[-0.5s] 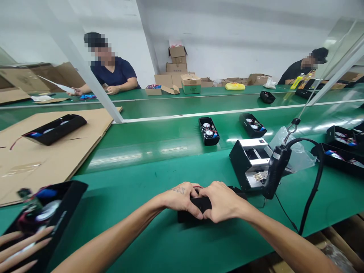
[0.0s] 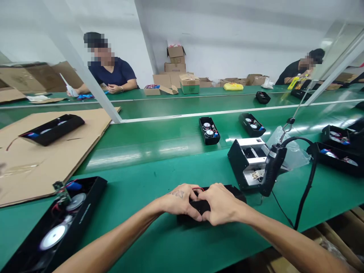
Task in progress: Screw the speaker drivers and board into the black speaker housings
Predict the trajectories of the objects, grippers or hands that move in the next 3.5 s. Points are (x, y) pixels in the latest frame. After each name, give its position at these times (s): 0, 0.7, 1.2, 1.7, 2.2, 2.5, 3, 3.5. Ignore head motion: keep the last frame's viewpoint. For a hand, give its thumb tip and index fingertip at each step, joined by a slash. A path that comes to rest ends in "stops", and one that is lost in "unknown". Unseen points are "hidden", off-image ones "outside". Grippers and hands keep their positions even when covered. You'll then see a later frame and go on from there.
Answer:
black speaker housing with drivers and board: (209, 205) (211, 203) (209, 215) (212, 221) (216, 220) stops
black hanging electric screwdriver: (272, 170) (273, 175) (340, 178) (285, 163) (303, 219) (344, 206) (302, 154) (297, 156)
left hand: (206, 223)/(187, 212) (205, 220)/(193, 212) (194, 232)/(193, 228) (201, 248)/(198, 237) (210, 247)/(205, 236) (211, 248)/(205, 237) (210, 246)/(205, 237) (212, 244)/(205, 238)
right hand: (205, 218)/(202, 211) (264, 171)/(271, 166) (301, 167)/(311, 164) (265, 165)/(271, 161) (262, 218)/(269, 207) (294, 191)/(298, 183) (276, 150)/(284, 152) (272, 152)/(279, 154)

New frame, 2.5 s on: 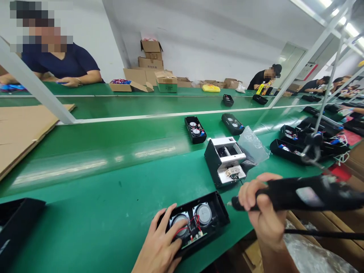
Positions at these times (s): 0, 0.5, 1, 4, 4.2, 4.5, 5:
black speaker housing with drivers and board: (193, 224) (192, 224) (192, 223) (184, 225) stops
black hanging electric screwdriver: (290, 196) (264, 152) (261, 153) (259, 153) (245, 163) (286, 220) (259, 222)
left hand: (185, 257)/(178, 247) (185, 255)/(179, 247) (186, 252)/(179, 248) (184, 251)/(183, 242) (196, 249)/(192, 238) (190, 240)/(191, 242) (189, 239)/(191, 245)
right hand: (254, 188)/(258, 179) (242, 150)/(249, 150) (240, 151)/(246, 152) (237, 150)/(245, 151) (229, 165)/(235, 163) (251, 214)/(254, 204) (221, 227)/(224, 215)

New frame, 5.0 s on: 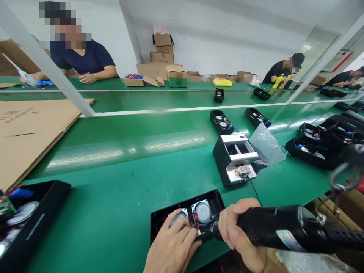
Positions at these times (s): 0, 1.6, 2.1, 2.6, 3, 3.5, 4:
black speaker housing with drivers and board: (189, 220) (186, 219) (185, 219) (186, 221) (187, 220) (186, 219) (184, 214)
black hanging electric screwdriver: (273, 228) hidden hidden (281, 245) (274, 235) (260, 239) (247, 242)
left hand: (195, 233)/(196, 239) (199, 234)/(203, 231) (197, 233)/(201, 233) (199, 238)/(202, 230) (191, 238)/(195, 237) (196, 236)/(195, 242) (196, 231)/(196, 242)

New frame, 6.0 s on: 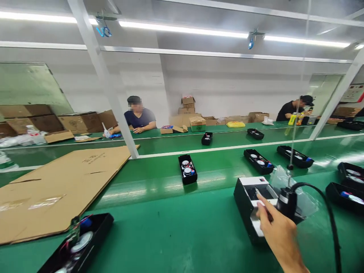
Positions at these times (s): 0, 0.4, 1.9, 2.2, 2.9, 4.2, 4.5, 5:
black speaker housing with drivers and board: (78, 246) (95, 269) outside outside outside (214, 260) (214, 261) outside
black hanging electric screwdriver: (286, 206) hidden (276, 214) stops

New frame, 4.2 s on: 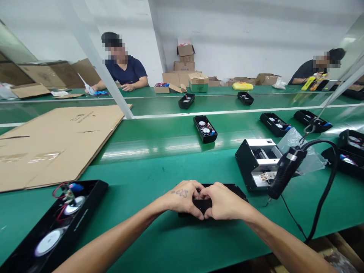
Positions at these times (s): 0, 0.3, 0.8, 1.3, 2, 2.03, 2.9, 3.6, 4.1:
black speaker housing with drivers and board: (212, 201) (212, 201) (215, 216) (215, 217) (211, 216) (211, 216) (220, 213) stops
black hanging electric screwdriver: (286, 173) (286, 173) (286, 173) (303, 185) (302, 181) (309, 180) (335, 210) (346, 163) (323, 156)
left hand: (203, 220)/(192, 210) (205, 220)/(193, 212) (201, 238)/(198, 230) (202, 240)/(196, 231) (204, 236)/(198, 231) (205, 236)/(198, 231) (217, 234)/(207, 228) stops
right hand: (207, 218)/(201, 207) (207, 216)/(199, 206) (262, 186)/(269, 178) (276, 180)/(284, 174) (278, 174)/(288, 179) (282, 173)/(292, 177) (289, 206)/(293, 193) (306, 152)/(321, 154) (291, 151)/(299, 152)

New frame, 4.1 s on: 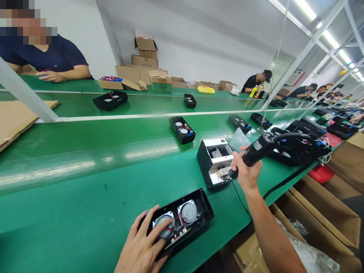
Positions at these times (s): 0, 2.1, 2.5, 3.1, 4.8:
black speaker housing with drivers and board: (177, 224) (182, 221) (175, 227) (166, 235) (165, 228)
black hanging electric screwdriver: (254, 153) (186, 256) (232, 237) (237, 192) (240, 156)
left hand: (172, 252)/(165, 248) (175, 240)/(176, 233) (169, 254)/(160, 252) (180, 241)/(183, 233) (178, 236)/(178, 241)
right hand: (233, 151)/(240, 151) outside/(148, 264) (197, 232)/(202, 224) (218, 192)/(224, 185) (222, 160)/(230, 158)

